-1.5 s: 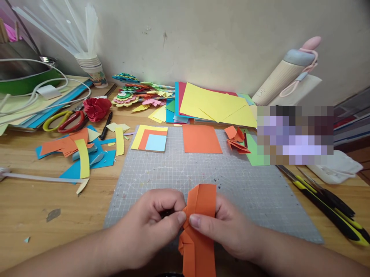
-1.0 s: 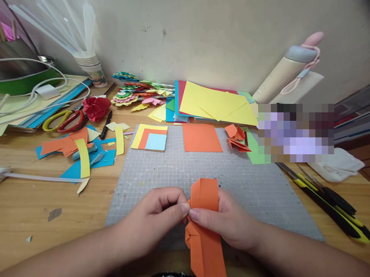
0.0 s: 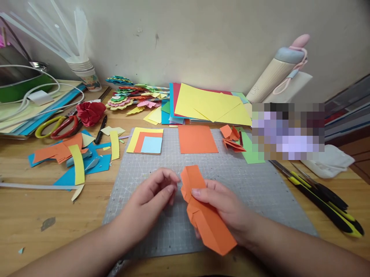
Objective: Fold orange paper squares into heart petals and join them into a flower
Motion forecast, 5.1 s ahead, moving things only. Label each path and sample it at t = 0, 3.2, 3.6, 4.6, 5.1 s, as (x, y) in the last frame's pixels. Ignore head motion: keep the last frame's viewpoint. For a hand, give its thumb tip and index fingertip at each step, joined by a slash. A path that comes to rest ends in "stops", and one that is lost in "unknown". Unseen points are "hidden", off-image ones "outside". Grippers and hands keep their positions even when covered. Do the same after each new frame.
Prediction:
folded orange paper petal: (205, 210) (176, 196) (179, 201) (175, 195) (174, 205)
left hand: (174, 186)/(178, 185) (174, 185)/(168, 190) (175, 189)/(174, 187) (175, 193)/(171, 201) (179, 203)/(181, 210)

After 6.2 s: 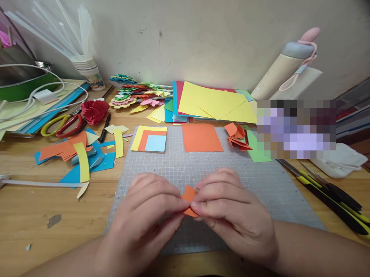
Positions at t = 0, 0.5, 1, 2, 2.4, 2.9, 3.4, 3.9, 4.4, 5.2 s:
folded orange paper petal: (189, 202) (181, 193) (177, 207) (180, 209) (179, 209) (182, 215) (186, 228) (184, 205) (190, 231) (193, 240)
left hand: (177, 208)/(189, 209) (176, 209)/(187, 216) (181, 198)/(179, 191) (187, 201)/(181, 207) (187, 203)/(182, 208) (189, 202)/(186, 211) (190, 218)/(186, 224) (182, 192)/(174, 197) (184, 203)/(181, 211) (177, 215)/(176, 222)
right hand: (199, 211)/(194, 213) (192, 196)/(193, 219) (191, 217)/(207, 230) (187, 198)/(189, 212) (185, 200)/(193, 213) (187, 201)/(202, 211) (195, 197)/(208, 217) (190, 192)/(192, 202) (188, 211)/(199, 217) (190, 214)/(204, 227)

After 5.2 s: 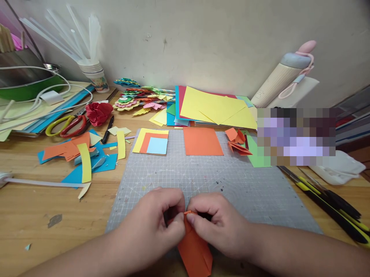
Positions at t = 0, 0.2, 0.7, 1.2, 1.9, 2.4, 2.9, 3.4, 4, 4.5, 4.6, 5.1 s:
folded orange paper petal: (194, 243) (193, 243) (193, 246) (208, 230) (187, 191) (186, 193) (190, 199) (186, 223) (199, 201) (192, 194) (186, 184) (188, 188)
left hand: (178, 218)/(177, 224) (178, 216)/(176, 225) (174, 223)/(172, 230) (169, 211)/(163, 218) (180, 206)/(192, 202) (174, 201)/(188, 200) (184, 195)/(179, 197) (194, 228)/(187, 231) (191, 212)/(194, 223) (192, 218)/(193, 223) (190, 206)/(189, 211) (196, 209)/(196, 216)
right hand: (191, 218)/(205, 230) (189, 216)/(205, 228) (189, 218)/(205, 235) (206, 192)/(215, 213) (203, 172)/(194, 185) (195, 185)/(198, 203) (195, 197)/(195, 198) (194, 221)/(195, 223) (217, 198)/(203, 209) unknown

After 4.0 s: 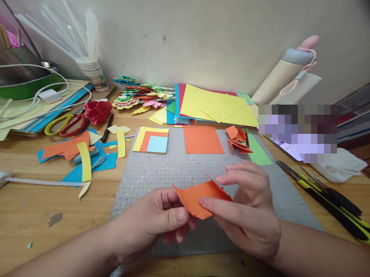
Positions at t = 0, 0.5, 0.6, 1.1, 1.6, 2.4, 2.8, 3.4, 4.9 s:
folded orange paper petal: (199, 199) (193, 193) (187, 183) (189, 186) (187, 193) (187, 191) (188, 188) (188, 188) (186, 195)
left hand: (192, 210)/(194, 221) (193, 217)/(194, 221) (191, 205)/(189, 209) (196, 207)/(197, 214) (197, 206)/(190, 214) (193, 197)/(189, 217) (196, 204)/(190, 211) (195, 207)/(187, 220) (184, 209)/(190, 215)

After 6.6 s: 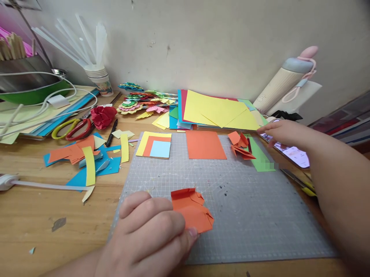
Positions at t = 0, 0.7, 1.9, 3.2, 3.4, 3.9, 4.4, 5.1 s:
folded orange paper petal: (192, 212) (191, 210) (192, 197) (185, 211) (185, 211) (187, 212) (185, 210) (188, 221)
left hand: (186, 226)/(191, 238) (186, 230)/(194, 234) (202, 218)/(197, 232) (200, 216)/(201, 236) (198, 216)/(191, 232) (200, 218)/(193, 231) (199, 216)/(199, 227) (189, 190)/(191, 203)
right hand: (260, 132)/(258, 133) (215, 247)/(207, 265) (195, 215)/(197, 230) (196, 217)/(205, 233) (195, 220)/(204, 232) (193, 224)/(208, 233) (195, 221)/(205, 232) (202, 223)/(213, 234)

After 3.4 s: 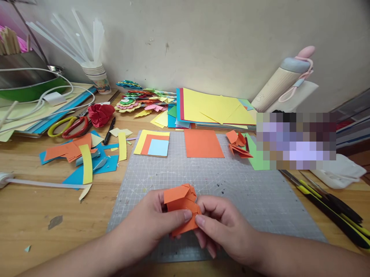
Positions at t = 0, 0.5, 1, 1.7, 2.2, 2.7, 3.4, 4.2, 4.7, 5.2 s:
folded orange paper petal: (182, 209) (184, 210) (182, 208) (185, 219) (188, 219) (190, 225) (191, 220) (193, 212) (196, 217) (191, 217)
left hand: (194, 214)/(188, 229) (197, 216)/(189, 228) (196, 214)/(196, 224) (186, 188)/(188, 201) (185, 197)/(176, 205) (185, 203)/(178, 215) (182, 206)/(176, 217) (186, 202)/(184, 215) (188, 202)/(185, 205) (186, 201)/(182, 213)
right hand: (191, 218)/(201, 230) (190, 221)/(204, 230) (192, 218)/(202, 229) (199, 221)/(209, 231) (195, 209)/(203, 218) (198, 211)/(207, 220) (197, 204)/(203, 219) (199, 197)/(201, 205) (198, 201)/(204, 209) (199, 213)/(199, 217)

